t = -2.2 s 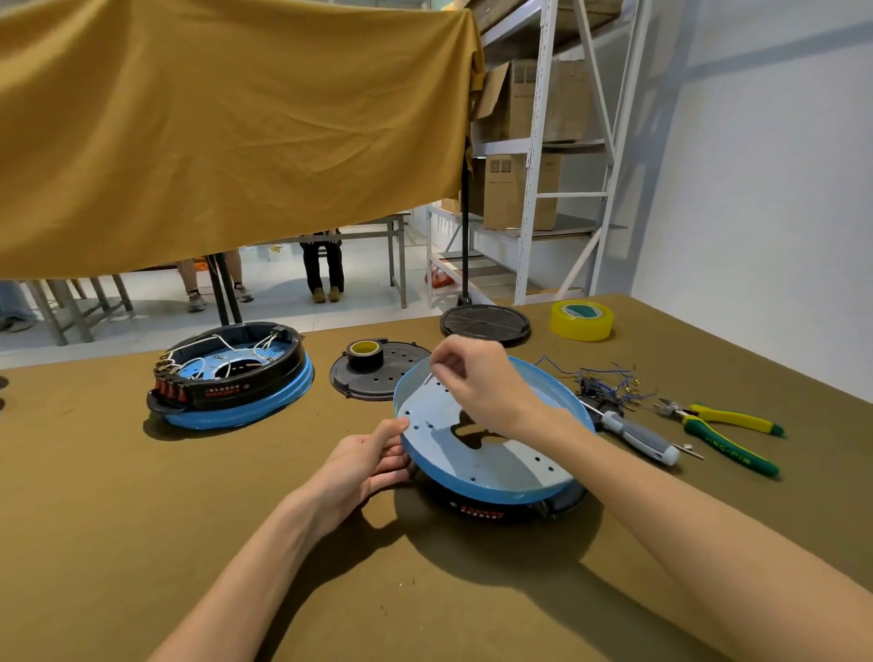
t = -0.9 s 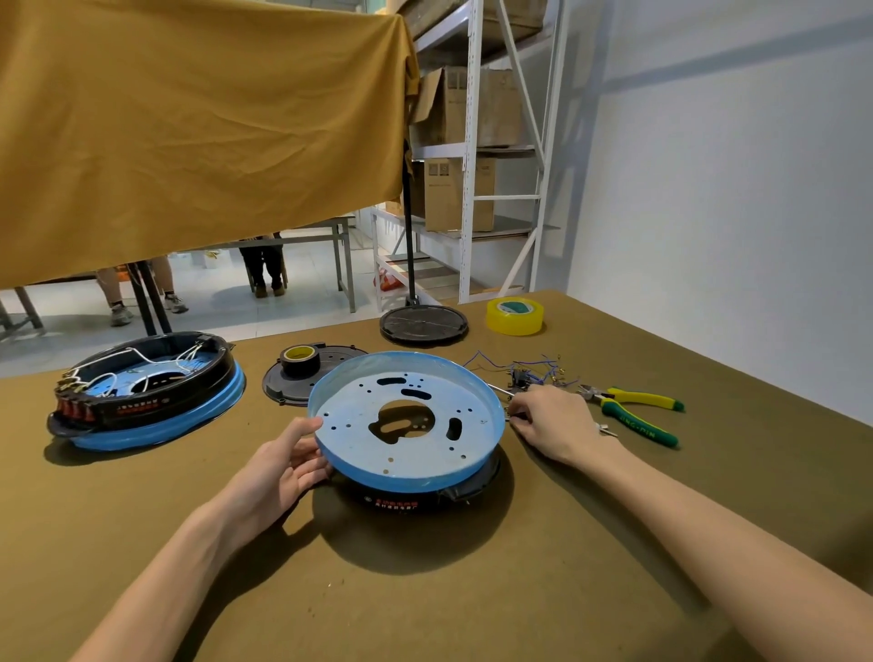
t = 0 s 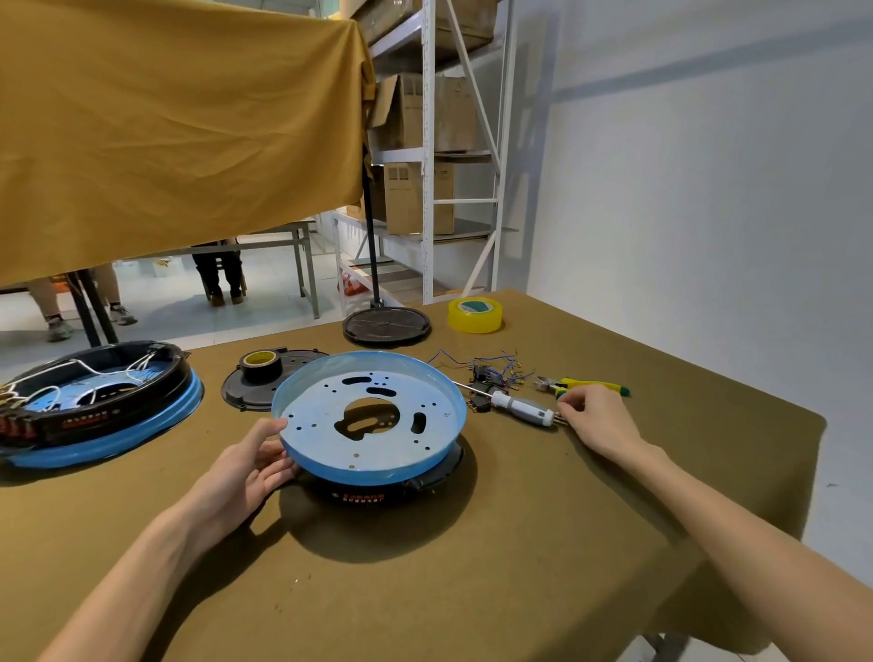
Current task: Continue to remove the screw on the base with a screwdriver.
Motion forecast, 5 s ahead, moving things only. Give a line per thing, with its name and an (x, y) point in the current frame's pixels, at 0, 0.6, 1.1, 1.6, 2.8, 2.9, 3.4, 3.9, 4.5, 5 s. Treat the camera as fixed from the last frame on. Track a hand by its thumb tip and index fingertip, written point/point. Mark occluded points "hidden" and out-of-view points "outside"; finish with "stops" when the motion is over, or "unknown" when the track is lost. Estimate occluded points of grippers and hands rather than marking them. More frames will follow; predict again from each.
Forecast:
round blue and black appliance base: (370, 424) (372, 424) (385, 413) (403, 384) (404, 418) (404, 423) stops
gray and white screwdriver: (516, 405) (516, 405) (516, 405) (516, 405) (516, 405) (516, 405) (516, 405) (516, 405) (516, 405) (497, 404)
small metal nut: hidden hidden hidden (326, 407) (337, 400) (358, 411) (439, 371) (558, 408) hidden hidden
left hand: (293, 421)/(286, 432) (290, 424)/(285, 435) (300, 412)/(309, 446) (324, 410)/(335, 405) (334, 402)/(336, 394) (352, 411)/(356, 404) (367, 428)/(337, 385) (340, 430)/(321, 407) (340, 430)/(321, 406) (330, 431)/(324, 418)
right hand: (560, 400)/(557, 406) (506, 404)/(514, 390) (330, 479)/(320, 425) (378, 402)/(370, 379) (361, 481)/(353, 434) (365, 424)/(367, 405) (440, 378)/(435, 374) (559, 408)/(556, 406) (580, 408)/(554, 411) (494, 405)/(498, 390)

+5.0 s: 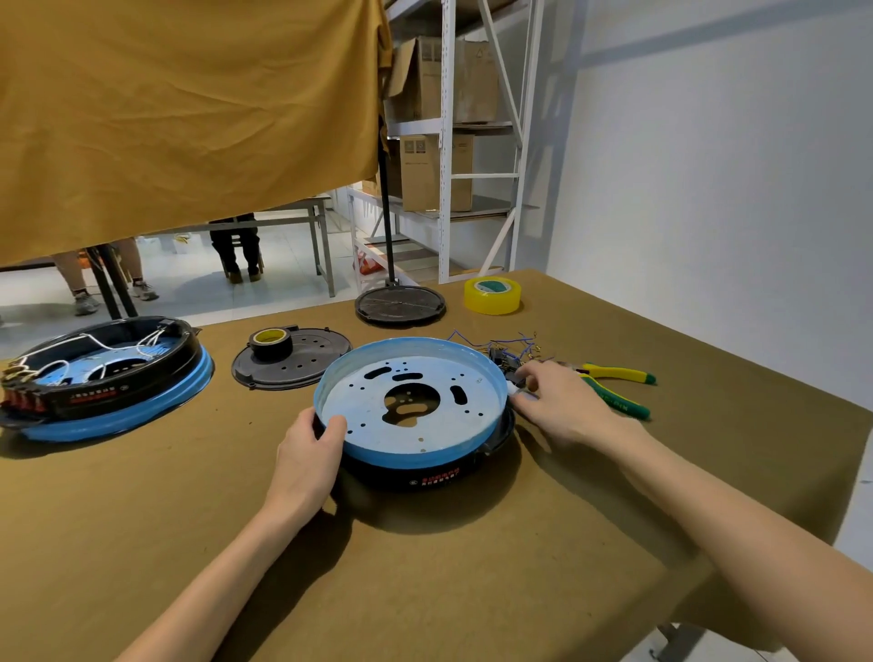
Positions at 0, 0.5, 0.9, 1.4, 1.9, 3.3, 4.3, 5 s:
round blue and black appliance base: (412, 410) (402, 416) (395, 430) (406, 414) (400, 412) (415, 430) (429, 440) (436, 445)
gray and white screwdriver: (514, 390) (481, 322) (420, 377) (424, 375) (437, 327) (325, 310) (310, 321) (324, 325)
left hand: (338, 413)/(333, 400) (326, 431)/(328, 419) (324, 432)/(327, 432) (353, 414)/(337, 385) (330, 411)/(323, 419) (322, 400)/(331, 411) (332, 409)/(334, 428) (333, 410)/(338, 436)
right hand: (511, 391)/(515, 375) (489, 326)/(487, 318) (426, 380)/(424, 369) (429, 382)/(430, 363) (447, 325)/(467, 315) (324, 282)/(334, 273) (280, 275)/(311, 300) (324, 305)/(309, 303)

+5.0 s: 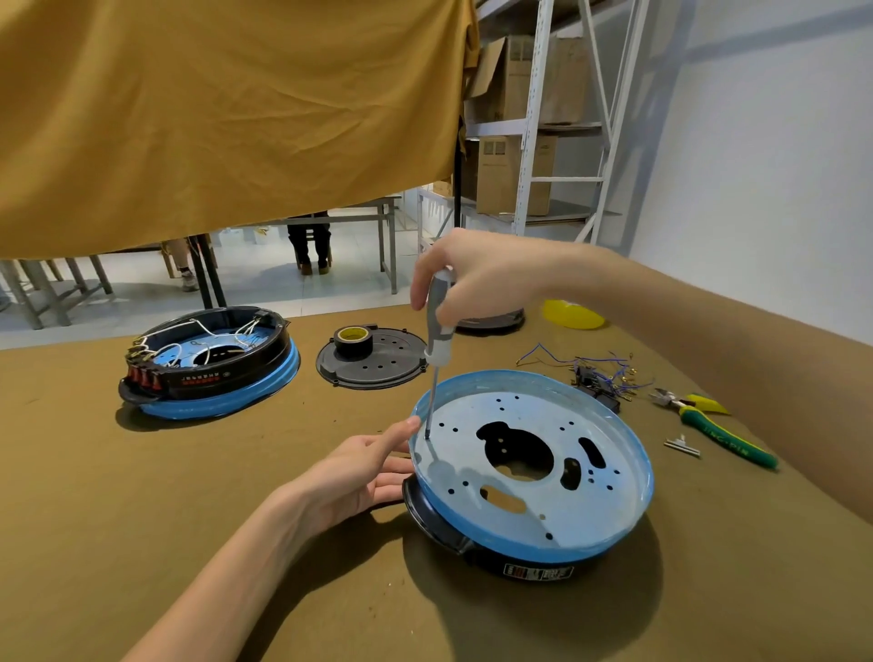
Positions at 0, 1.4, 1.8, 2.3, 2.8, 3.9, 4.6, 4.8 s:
gray and white screwdriver: (439, 337) (439, 342) (436, 345) (434, 350) (445, 356) (435, 352) stops
left hand: (427, 422)/(421, 445) (424, 421)/(418, 444) (429, 425)/(426, 455) (433, 442)/(418, 456) stops
right hand: (432, 315)/(416, 311) (401, 301)/(433, 291) (400, 311)/(430, 299) (419, 335)/(405, 303) (401, 327)/(442, 307) (398, 337)/(430, 312) (405, 335)/(438, 320) (428, 346)/(418, 322)

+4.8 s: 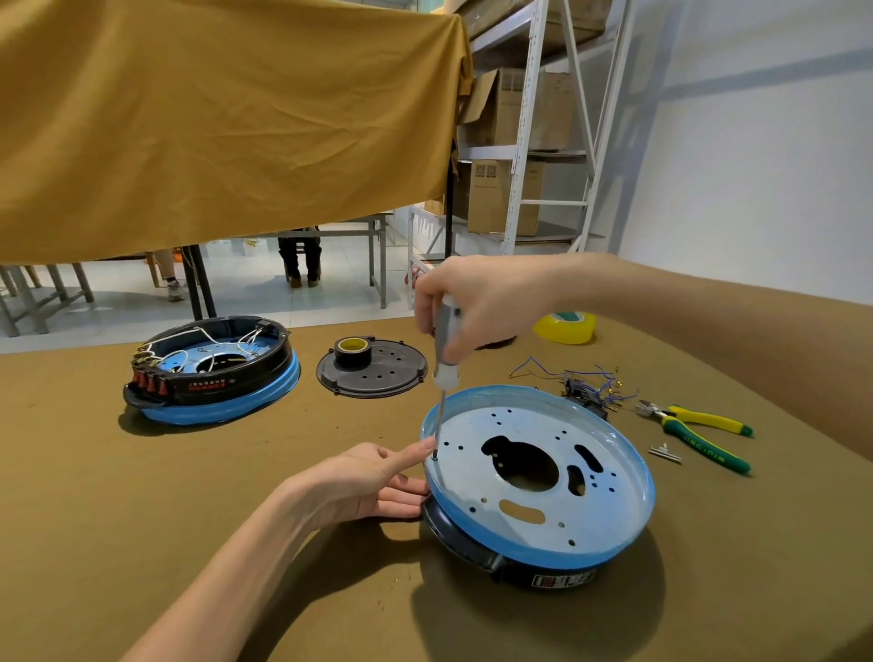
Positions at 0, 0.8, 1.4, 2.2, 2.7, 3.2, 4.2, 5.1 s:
round blue and black appliance base: (536, 483) (535, 483) (535, 483) (535, 484) (533, 483) (533, 483) (532, 482) (491, 478)
gray and white screwdriver: (446, 359) (451, 357) (455, 363) (449, 362) (450, 363) (450, 365) (522, 338) (637, 435)
left hand: (441, 444)/(411, 454) (440, 440)/(412, 453) (439, 441)/(413, 453) (438, 441)/(413, 454) (442, 446)/(408, 453) (440, 447)/(402, 454) (439, 453)/(426, 460) (410, 457)/(405, 460)
right hand: (438, 354)/(428, 332) (439, 359)/(428, 325) (416, 335)/(446, 329) (439, 356)/(424, 332) (414, 328)/(447, 319) (417, 334)/(435, 319) (512, 311)/(531, 314) (637, 456)/(646, 440)

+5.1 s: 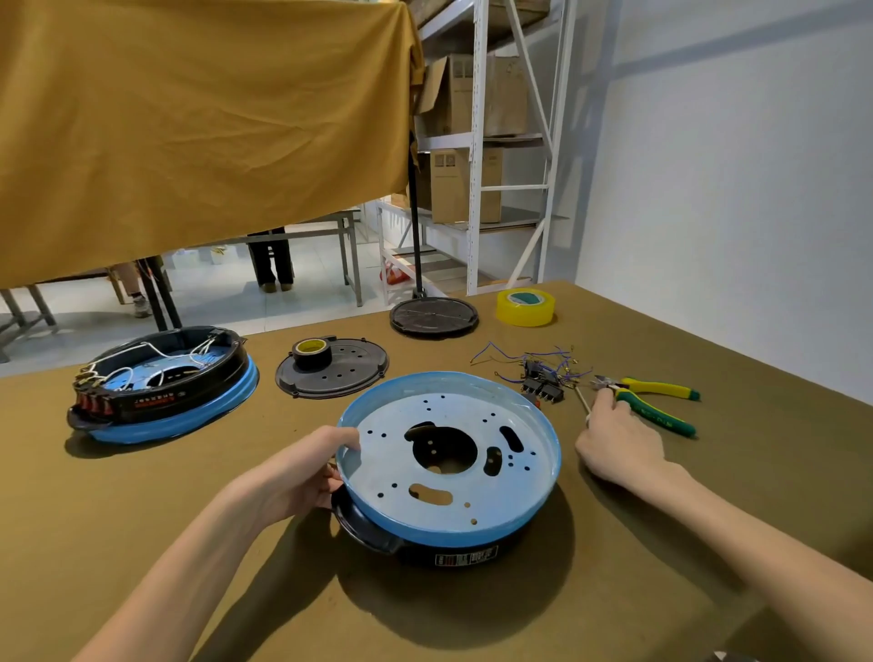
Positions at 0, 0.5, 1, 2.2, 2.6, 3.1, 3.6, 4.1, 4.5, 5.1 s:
left hand: (364, 452)/(362, 456) (362, 418)/(361, 458) (358, 412)/(357, 449) stops
right hand: (590, 429)/(597, 413) (353, 427)/(367, 430) (354, 433)/(369, 440) (351, 437)/(368, 437) (354, 433)/(359, 438) (358, 436)/(357, 439) (356, 425)/(356, 434) (356, 432)/(359, 440) (361, 433)/(353, 437) (352, 419)/(359, 422)

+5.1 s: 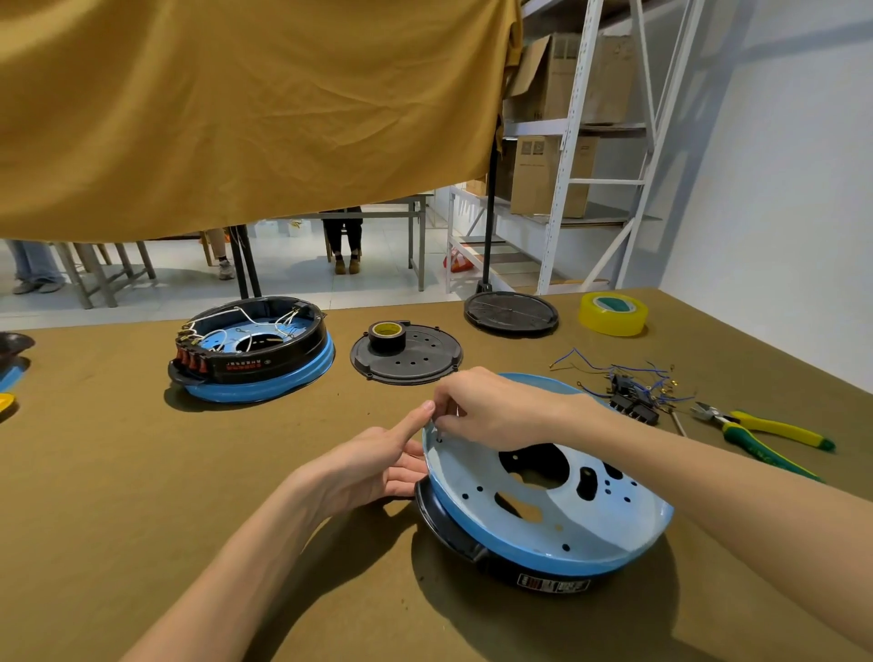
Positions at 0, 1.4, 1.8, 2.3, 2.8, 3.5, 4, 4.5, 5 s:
round blue and black appliance base: (543, 482) (522, 473) (521, 472) (522, 474) (525, 472) (586, 441) (599, 414) (560, 452) (554, 466)
long silver screw: (439, 433) (715, 435) (706, 448) (721, 458) (749, 471) stops
small metal nut: hidden hidden hidden hidden hidden hidden (486, 409) (465, 410) (500, 430)
left hand: (439, 405)/(440, 457) (442, 433)/(437, 439) (442, 433)/(436, 438) (444, 431)/(434, 436) (460, 414)/(439, 440) (481, 433)/(483, 425) (488, 416)/(494, 416) (464, 412)/(464, 404) (500, 430)/(500, 418)
right hand: (434, 414)/(439, 419) (731, 444)/(725, 443) (711, 455)/(705, 454) (728, 463)/(721, 463) (554, 431)/(552, 429) (503, 421)/(523, 396) (547, 390)/(546, 379) (461, 523)/(468, 465) (504, 427)/(494, 435)

